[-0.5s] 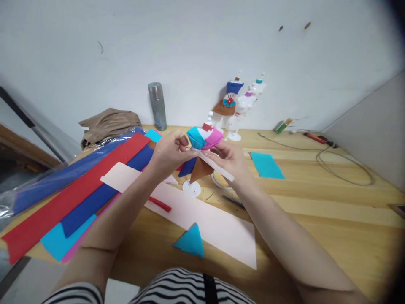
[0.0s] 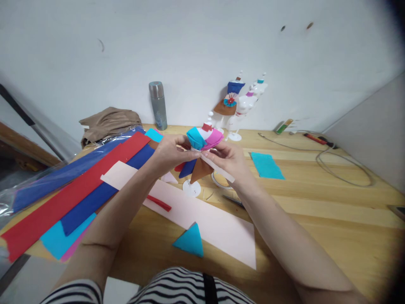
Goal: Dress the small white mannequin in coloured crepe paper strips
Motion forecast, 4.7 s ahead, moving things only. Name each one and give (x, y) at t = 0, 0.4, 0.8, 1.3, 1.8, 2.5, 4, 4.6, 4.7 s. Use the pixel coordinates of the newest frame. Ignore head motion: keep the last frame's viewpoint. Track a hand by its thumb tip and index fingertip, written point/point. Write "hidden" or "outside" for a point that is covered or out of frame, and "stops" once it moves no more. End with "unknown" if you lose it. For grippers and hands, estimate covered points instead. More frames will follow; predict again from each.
small white mannequin in teal and magenta paper dress: (201, 159) (200, 159) (199, 158) (200, 159) (201, 158) (195, 158) (190, 157) (178, 197) (180, 200)
narrow pale pink paper strip: (216, 167) (210, 162) (208, 152) (207, 153) (206, 154) (205, 154) (199, 143) (188, 162) (191, 164)
left hand: (201, 156)/(197, 150) (201, 154)/(198, 150) (201, 153)/(199, 148) (201, 155)/(199, 149) (204, 156)/(198, 148) (196, 152)/(191, 149) (189, 142)/(183, 141) (172, 161)/(166, 160) (173, 163)/(167, 164)
right hand: (198, 151)/(196, 148) (199, 153)/(199, 150) (202, 152)/(200, 151) (207, 154)/(215, 164) (209, 155)/(216, 163) (209, 156)/(215, 167) (231, 149)/(234, 156) (223, 165)/(224, 167) (224, 169)/(225, 170)

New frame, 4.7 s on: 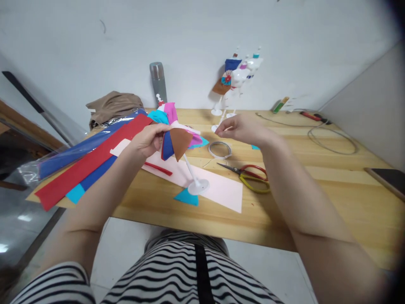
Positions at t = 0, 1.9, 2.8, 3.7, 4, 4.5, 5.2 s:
small white mannequin in teal and magenta paper dress: (176, 140) (171, 170) (173, 173) (174, 169) stops
narrow pale pink paper strip: (187, 127) (159, 164) (171, 155) stops
roll of white double-sided tape: (220, 149) (220, 149) (220, 149) (218, 149) (217, 145) (214, 134) (216, 125)
left hand: (172, 128)/(166, 129) (166, 158)/(165, 160) (143, 159)/(149, 160) (163, 75)/(165, 113) (200, 131)/(199, 132) (204, 135)/(209, 133) (203, 128)/(201, 132)
right hand: (217, 135)/(218, 137) (168, 165)/(156, 158) (169, 175)/(160, 167) (225, 157)/(225, 156) (229, 151)/(225, 152) (219, 138)/(224, 138) (227, 124)/(222, 119)

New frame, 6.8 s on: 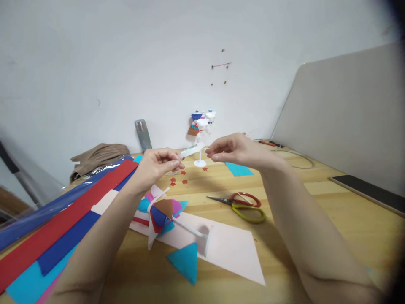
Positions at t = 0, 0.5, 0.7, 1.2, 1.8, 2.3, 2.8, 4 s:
roll of white double-sided tape: (192, 150) (189, 149) (194, 155) (198, 159) (191, 158) (195, 157) (194, 158) (184, 150)
scissors with red and yellow handles: (238, 204) (238, 204) (238, 204) (238, 204) (238, 204) (238, 204) (238, 204) (226, 188)
left hand: (184, 162)/(177, 166) (182, 163)/(180, 165) (185, 167)/(182, 169) (189, 170)/(182, 170) (184, 162)/(178, 163) (187, 165)/(182, 168) (184, 160)/(178, 162) (176, 156)/(176, 157)
right hand: (208, 157)/(208, 157) (212, 166)/(217, 168) (217, 157)/(232, 161) (206, 151)/(214, 154) (208, 159)/(205, 152) (198, 155)/(206, 158) (202, 160)/(196, 145) (230, 185)/(211, 193)

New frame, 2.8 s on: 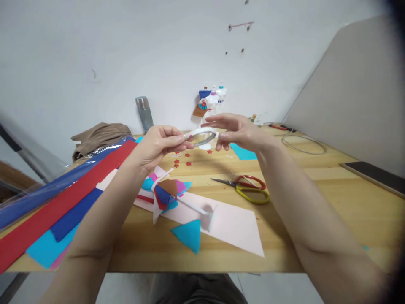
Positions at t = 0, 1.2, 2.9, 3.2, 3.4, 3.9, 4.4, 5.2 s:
roll of white double-sided tape: (202, 137) (193, 128) (195, 138) (211, 158) (216, 161) (228, 169) (224, 170) (224, 170)
scissors with red and yellow handles: (242, 187) (235, 169) hidden (240, 190) stops
left hand: (192, 139)/(185, 141) (182, 135)/(183, 136) (193, 147)/(188, 149) (201, 167)/(196, 163) (204, 170)/(199, 167) (197, 160)/(194, 159) (195, 151)/(190, 153) (160, 144)/(162, 140)
right hand: (211, 140)/(204, 124) (243, 165)/(218, 175) unknown

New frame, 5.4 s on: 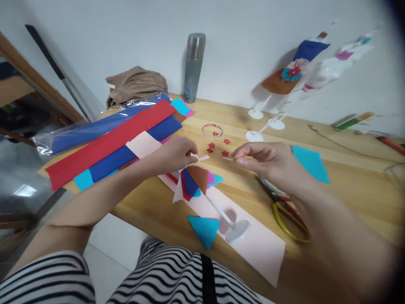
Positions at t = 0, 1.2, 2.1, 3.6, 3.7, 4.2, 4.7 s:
narrow pale pink paper strip: (201, 159) hidden (159, 179) (159, 185) (159, 186) (157, 188) hidden
left hand: (191, 157)/(192, 160) (180, 168)/(186, 165) (189, 165)/(179, 167) (185, 165)/(179, 170) (185, 165)/(179, 171) (183, 167)/(178, 173) (183, 167)/(175, 178)
right hand: (231, 160)/(237, 162) (205, 159)/(212, 162) (192, 162)/(191, 166) (195, 161)/(190, 170) (195, 161)/(192, 172) (188, 174)/(192, 176) (186, 188)/(193, 176)

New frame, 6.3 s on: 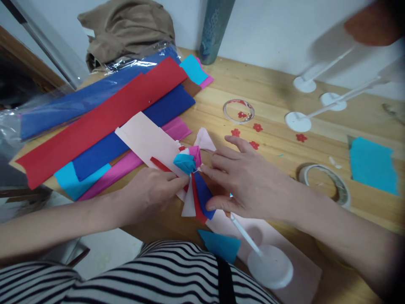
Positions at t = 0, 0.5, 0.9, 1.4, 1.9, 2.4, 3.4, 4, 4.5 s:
narrow pale pink paper strip: (180, 190) (177, 185) (179, 184) (177, 184) (182, 182) (163, 195) hidden (166, 214) (162, 213)

